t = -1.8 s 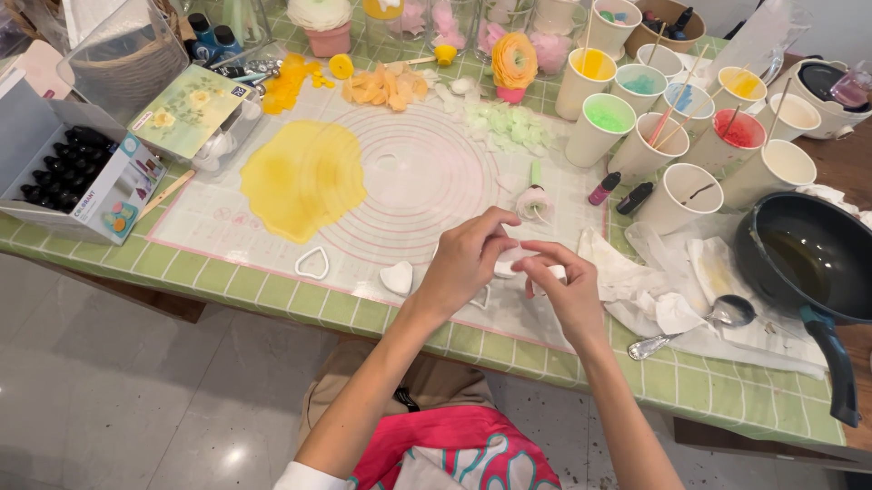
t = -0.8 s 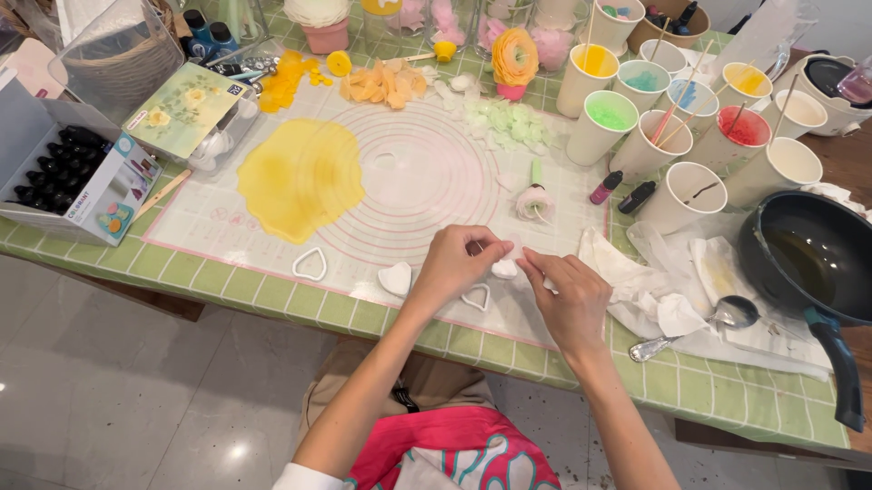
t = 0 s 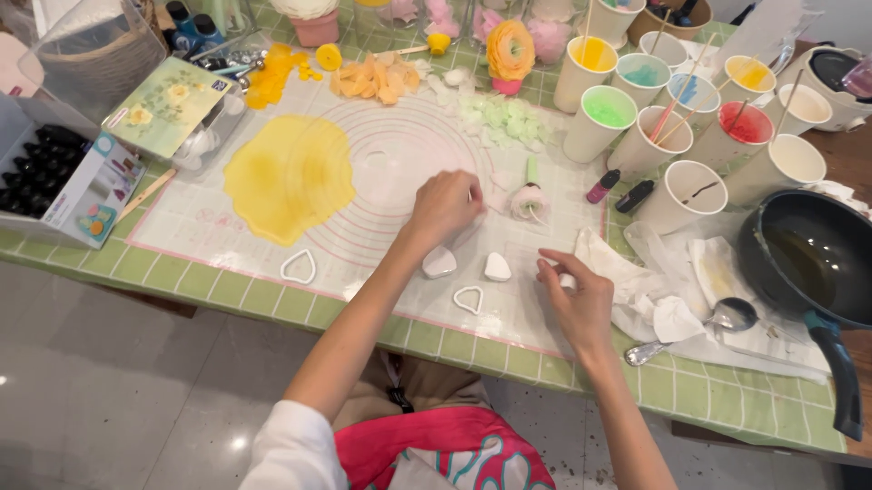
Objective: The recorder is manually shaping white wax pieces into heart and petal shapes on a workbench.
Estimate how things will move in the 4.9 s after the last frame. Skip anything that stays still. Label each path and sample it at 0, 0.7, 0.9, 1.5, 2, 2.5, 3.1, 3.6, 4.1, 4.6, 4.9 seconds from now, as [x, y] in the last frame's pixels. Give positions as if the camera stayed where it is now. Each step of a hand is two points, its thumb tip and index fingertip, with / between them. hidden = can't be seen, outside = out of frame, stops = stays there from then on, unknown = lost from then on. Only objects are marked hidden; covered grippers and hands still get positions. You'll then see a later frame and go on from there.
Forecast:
small white petal cutter: [469, 299] [379, 203] [355, 176] [376, 176] [378, 176] [380, 180] [381, 180] [383, 175] [394, 179] [395, 183] [386, 179]
white concave petal mold half: [565, 280] [562, 272] [553, 248] hidden hidden hidden hidden hidden hidden hidden hidden
left hand: [480, 209]/[475, 206] [448, 264]/[445, 233] [368, 199]/[357, 167] [384, 193]/[379, 170] [381, 189]/[381, 166] [366, 187]/[375, 178] [375, 184]/[372, 184] [378, 184]/[370, 182] [391, 197]/[389, 175] stops
right hand: [542, 265]/[543, 251] [537, 261]/[536, 250] [526, 238]/[525, 226] [418, 196]/[418, 179] [393, 190]/[392, 172] [389, 196]/[394, 176] [389, 198]/[397, 179] [390, 196]/[395, 174] [401, 209]/[405, 177] stops

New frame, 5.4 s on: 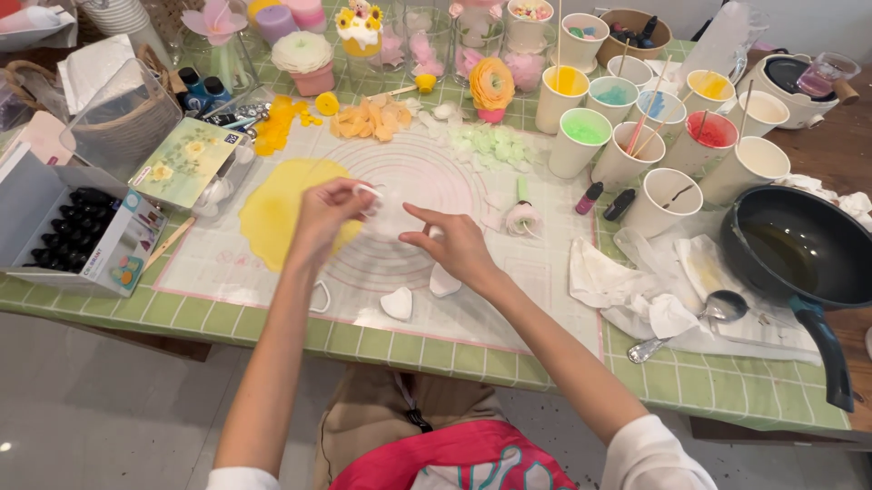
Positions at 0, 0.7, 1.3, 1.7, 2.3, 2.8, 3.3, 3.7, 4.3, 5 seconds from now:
small white petal cutter: [368, 195] [456, 278] [458, 284] [465, 283] [470, 302] stops
white concave petal mold half: hidden [499, 283] [509, 289] [520, 296] [558, 299] [526, 294] [494, 285] [493, 288] [498, 283] [497, 281]
thin pale pink wax petal: hidden [457, 274] [461, 283] [482, 280] [542, 271] [499, 266] [495, 280] stops
left hand: [368, 198]/[371, 191] [454, 273]/[459, 269] [462, 280]/[464, 276] [466, 270]/[474, 260] [466, 288]/[477, 277] [489, 264]/[490, 263] [486, 277]/[487, 275] [493, 284]/[490, 280] [494, 278]/[489, 273] [498, 275]/[488, 270]
right hand: [404, 245]/[404, 211] [466, 282]/[460, 258] [478, 288]/[470, 271] [494, 286]/[487, 287] [540, 275]/[533, 275] [538, 270]/[514, 261] [513, 276]/[491, 261] [509, 278]/[482, 267] [511, 277]/[486, 266] [498, 292]/[481, 263]

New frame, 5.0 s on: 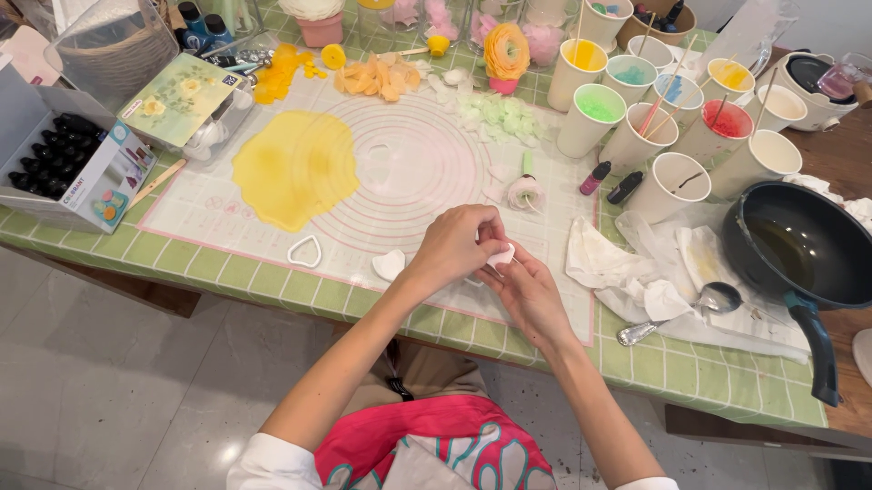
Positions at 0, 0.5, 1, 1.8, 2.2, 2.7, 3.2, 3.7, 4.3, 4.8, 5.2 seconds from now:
white concave petal mold half: [501, 255] [548, 239] [538, 240] [524, 239] [520, 243] [514, 241] [508, 240] [518, 247] [536, 248] [540, 253] [532, 263]
small white petal mold half: [496, 256] [496, 256] [493, 212] [519, 235] [520, 237] [514, 237] [508, 236] [505, 244] [493, 257] stops
thin pale pink wax petal: [501, 252] [548, 238] [538, 239] hidden hidden hidden hidden hidden [536, 247] [538, 252] [531, 259]
left hand: [503, 248]/[494, 242] [458, 254]/[452, 222] [495, 231]/[494, 192] [523, 256]/[515, 216] [517, 241]/[516, 220] [505, 232]/[512, 229] [501, 231]/[507, 225] [517, 250]/[515, 230] [501, 260]/[499, 242] [529, 252]/[537, 238] [528, 254]/[525, 249]
right hand: [502, 265]/[487, 236] [562, 240]/[540, 227] [559, 239]/[533, 230] [536, 235]/[512, 223] [521, 244]/[513, 225] [513, 241]/[511, 229] [510, 242]/[506, 225] [520, 256]/[512, 231] [549, 253]/[532, 238] [548, 256]/[534, 245] [544, 261]/[526, 251]

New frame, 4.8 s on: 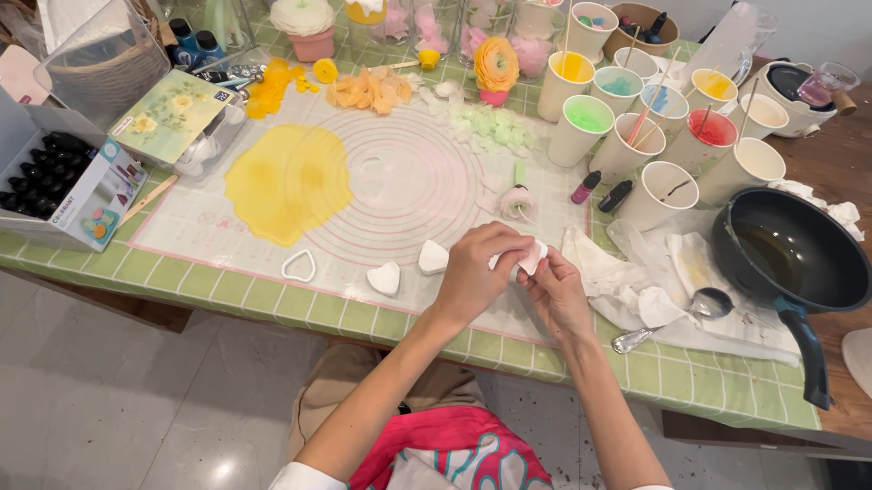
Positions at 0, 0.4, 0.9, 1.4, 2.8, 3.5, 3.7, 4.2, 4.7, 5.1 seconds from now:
small white petal cutter: [468, 281] [468, 281] [468, 281] [468, 281] [468, 281] [471, 289] [463, 260] [412, 140] [419, 143] [419, 146]
white concave petal mold half: [533, 256] [525, 265] [524, 266] [535, 257] [536, 249] [533, 237] [523, 209] hidden hidden hidden
thin pale pink wax petal: [530, 255] [524, 261] [494, 216] [503, 219] [484, 175] [484, 175] [484, 175] hidden hidden hidden
left hand: [521, 254]/[529, 241] [520, 256]/[517, 251] [494, 219]/[494, 206] [504, 218]/[506, 203] [473, 161]/[476, 153] [458, 295]/[477, 279] [457, 272]/[473, 248] [413, 152]/[407, 135] [417, 160]/[414, 139] [422, 157]/[416, 140]
right hand: [540, 258]/[526, 248] [536, 263]/[518, 254] [540, 253]/[515, 248] [509, 247]/[509, 237] [515, 236]/[514, 227] [509, 225]/[507, 215] [501, 199]/[500, 189] [442, 151]/[437, 135] [441, 154]/[427, 144] [431, 149]/[436, 160]

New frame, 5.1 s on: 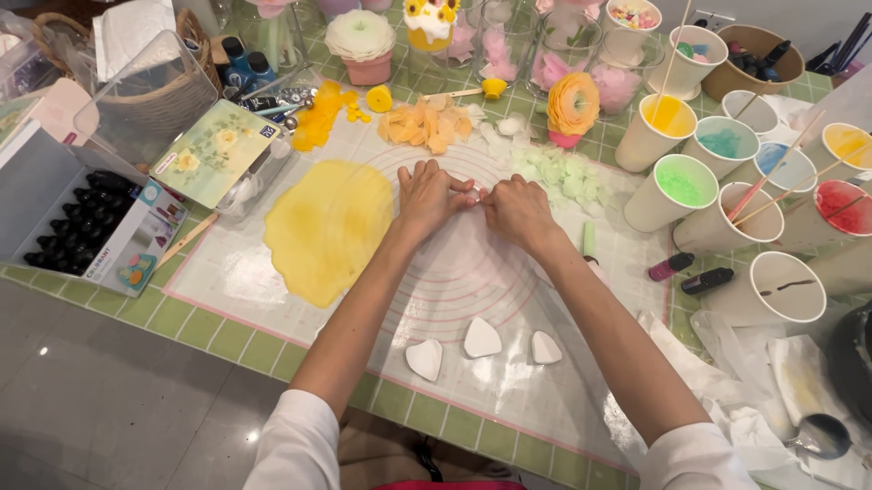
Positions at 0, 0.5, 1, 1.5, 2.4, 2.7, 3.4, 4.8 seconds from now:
small white petal cutter: [471, 195] [471, 194] [478, 194] [475, 196] [461, 185] [457, 168] [510, 329] [535, 425]
white concave petal mold half: hidden hidden hidden hidden hidden hidden [567, 352] [595, 401]
thin pale pink wax petal: hidden hidden hidden hidden hidden [458, 167] [512, 324] [562, 364]
left hand: [474, 208]/[468, 187] [470, 206]/[462, 191] [469, 199]/[467, 188] [470, 211]/[474, 188] [461, 194]/[457, 186] [459, 166]/[460, 163] [510, 329]/[510, 317] [542, 355]/[552, 356]
right hand: [485, 199]/[489, 210] [489, 206]/[490, 210] [498, 214]/[485, 194] [495, 214]/[486, 202] [466, 234]/[485, 198] [465, 225]/[483, 186] [527, 344]/[523, 317] [577, 380]/[565, 379]

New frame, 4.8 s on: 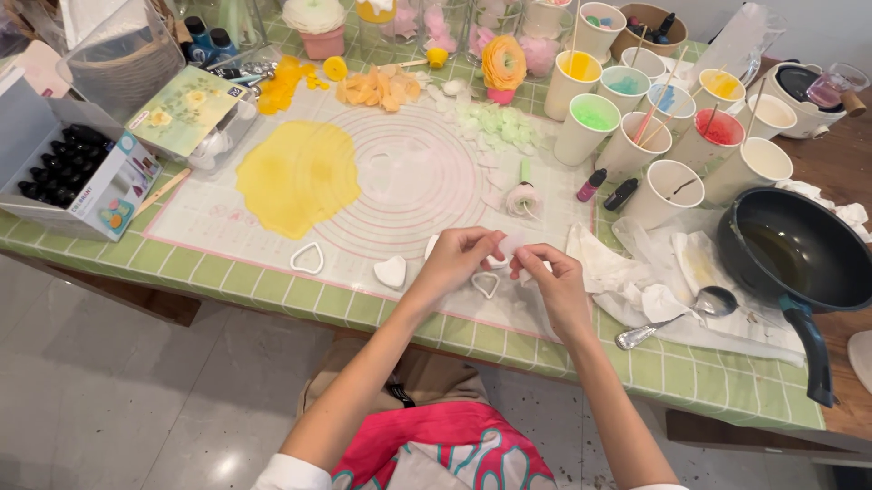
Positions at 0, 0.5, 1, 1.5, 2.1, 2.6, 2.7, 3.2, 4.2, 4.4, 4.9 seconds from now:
white concave petal mold half: [537, 269] [520, 261] [504, 264] [508, 261] [555, 251] [552, 249] [551, 249] [544, 249] [522, 243] [522, 243] [531, 238]
small white petal mold half: [495, 253] [495, 253] [495, 253] [495, 253] [495, 253] [520, 237] [537, 243] [539, 248] [522, 239] [522, 239] [530, 234]
thin pale pink wax petal: [510, 246] [506, 240] [505, 258] [510, 256] [555, 249] [552, 247] hidden hidden hidden hidden hidden
left hand: [493, 242]/[501, 244] [496, 235]/[498, 233] [503, 258]/[499, 253] [506, 256]/[500, 252] [504, 237]/[503, 226] [522, 255]/[531, 216] [535, 262]/[543, 220] [540, 269]/[548, 225] [517, 239]/[522, 230] [515, 239]/[522, 232] [524, 233]/[520, 213]
right hand: [522, 253]/[513, 258] [538, 242]/[512, 240] [522, 248]/[491, 238] [529, 248]/[496, 241] [575, 247]/[556, 235] [577, 245]/[554, 233] [571, 243]/[547, 231] [556, 245]/[539, 229] [527, 242]/[528, 233] [526, 242]/[528, 233] [540, 240]/[533, 221]

